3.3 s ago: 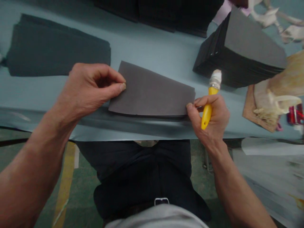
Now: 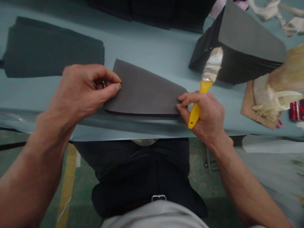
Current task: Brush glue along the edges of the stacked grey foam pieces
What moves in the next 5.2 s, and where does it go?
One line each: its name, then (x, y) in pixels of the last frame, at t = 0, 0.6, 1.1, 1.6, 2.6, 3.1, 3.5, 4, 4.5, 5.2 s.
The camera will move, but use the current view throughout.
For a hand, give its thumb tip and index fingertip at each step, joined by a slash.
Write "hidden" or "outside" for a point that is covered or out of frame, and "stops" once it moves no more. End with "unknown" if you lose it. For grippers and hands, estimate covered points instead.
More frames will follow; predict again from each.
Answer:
left hand: (118, 86)/(120, 83) (120, 80)/(120, 79) (122, 80)/(120, 77) (120, 77)/(119, 74) (120, 73)/(119, 72) (121, 72)/(119, 71) (121, 74)/(118, 73) (119, 76)/(119, 74) (119, 77)/(119, 78) (125, 82)/(120, 78)

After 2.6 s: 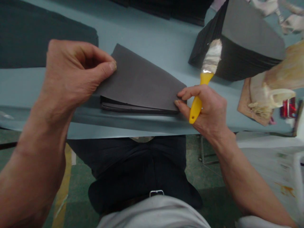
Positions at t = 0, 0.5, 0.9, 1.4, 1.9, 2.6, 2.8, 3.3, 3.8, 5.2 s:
left hand: (117, 66)/(115, 64) (118, 64)/(116, 64) (118, 67)/(115, 66) (116, 69)/(115, 68) (116, 70)/(115, 71) (122, 75)/(117, 72) (122, 75)/(117, 70) (122, 76)/(117, 71) (122, 76)/(115, 70) (119, 76)/(118, 72)
right hand: (177, 102)/(181, 102) (177, 102)/(181, 102) (176, 102)/(181, 101) (176, 102)/(181, 102) (176, 102)/(182, 102) (174, 102)/(181, 100) (169, 102)/(181, 99) (170, 103)/(179, 97) (174, 103)/(179, 96) (175, 104)/(177, 102)

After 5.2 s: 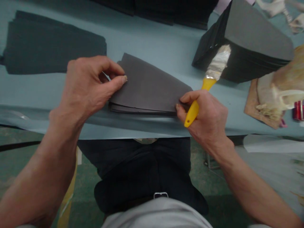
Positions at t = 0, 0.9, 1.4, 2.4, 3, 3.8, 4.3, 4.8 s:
yellow-handled glue brush: (208, 85) (205, 87) (204, 87) (204, 87) (203, 87) (208, 89) (222, 83) (230, 77)
grey foam piece: (149, 87) (144, 89) (144, 89) (143, 88) (149, 90) (152, 93) (150, 93) (153, 91)
left hand: (126, 79)/(124, 76) (122, 79)/(125, 77) (123, 80)/(125, 77) (122, 83)/(123, 72) (138, 66)/(146, 54) unknown
right hand: (179, 105)/(181, 104) (179, 107)/(182, 106) (179, 107)/(181, 106) (179, 106)/(181, 106) (180, 105)/(180, 105) (183, 103)/(181, 104) (196, 97)/(192, 99) (201, 94)/(197, 96)

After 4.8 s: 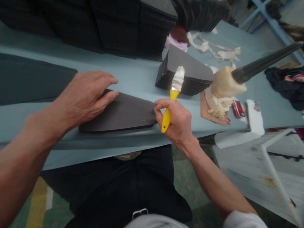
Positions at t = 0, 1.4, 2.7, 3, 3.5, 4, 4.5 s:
yellow-handled glue brush: (173, 98) (136, 101) (137, 102) (135, 102) (136, 101) (138, 99) (139, 101)
grey foam piece: (120, 112) (115, 109) (115, 109) (115, 109) (115, 109) (117, 114) (114, 125)
stack of grey foam pieces: (119, 129) (119, 129) (119, 129) (119, 129) (119, 129) (117, 117) (113, 128)
left hand: (118, 93)/(117, 83) (118, 107)/(120, 93) (116, 106)/(106, 83) (72, 87)/(54, 67) (98, 94)/(89, 78) (123, 107)/(120, 97) (122, 115)/(107, 110)
right hand: (159, 110)/(156, 112) (122, 111)/(122, 107) (125, 109)/(124, 104) (124, 112)/(123, 105) (123, 112)/(123, 104) (127, 110)/(124, 102) (126, 111)/(125, 104)

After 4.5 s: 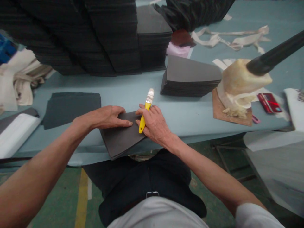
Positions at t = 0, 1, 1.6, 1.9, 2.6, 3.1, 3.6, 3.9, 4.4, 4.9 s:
yellow-handled glue brush: (146, 110) (192, 107) (184, 114) (191, 116) (167, 113) (151, 110) (152, 109) (152, 111) (157, 106) (218, 6)
grey foam piece: (127, 133) hidden hidden hidden (122, 113) (124, 117) (126, 116) (125, 117) (118, 108) outside
stack of grey foam pieces: (127, 135) (125, 101) (131, 105) (130, 106) (119, 106) (121, 110) (124, 109) (123, 110) (115, 100) outside
left hand: (133, 124)/(122, 120) (118, 109)/(111, 103) (125, 112)/(118, 107) (125, 110)/(117, 105) (123, 118)/(118, 116) (123, 121)/(117, 114) (124, 122)/(118, 116) (124, 124)/(118, 116) (120, 120)/(118, 115) (139, 9)/(142, 32)
right hand: (137, 120)/(136, 114) (163, 119)/(170, 112) (162, 123)/(167, 116) (170, 124)/(175, 117) (151, 122)/(156, 114) (140, 120)/(142, 109) (142, 123)/(143, 110) (142, 123)/(143, 109) (145, 116)/(148, 104) (189, 16)/(207, 6)

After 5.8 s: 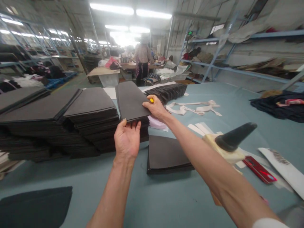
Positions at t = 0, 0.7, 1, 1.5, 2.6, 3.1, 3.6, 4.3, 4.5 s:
yellow-handled glue brush: (152, 100) (150, 105) (150, 105) (150, 105) (148, 106) (148, 108) (171, 115) outside outside
grey foam piece: (132, 100) (134, 108) (133, 109) (132, 110) (131, 110) (128, 113) (133, 114) stops
stack of grey foam pieces: (132, 103) (135, 111) (134, 111) (135, 111) (135, 111) (133, 113) (134, 118) stops
left hand: (126, 119)/(127, 118) (125, 133)/(127, 124) (132, 147)/(134, 140) (130, 165)/(132, 157) (133, 191)/(135, 182) (137, 196)/(139, 186) (138, 199)/(139, 188) (70, 217)/(61, 209) (51, 216)/(42, 218)
right hand: (142, 104)/(146, 98) (141, 108)/(144, 107) (141, 107)/(144, 105) (142, 110)/(145, 108) (141, 107)/(145, 106) (139, 105)/(143, 106) (159, 112)/(160, 110) outside outside

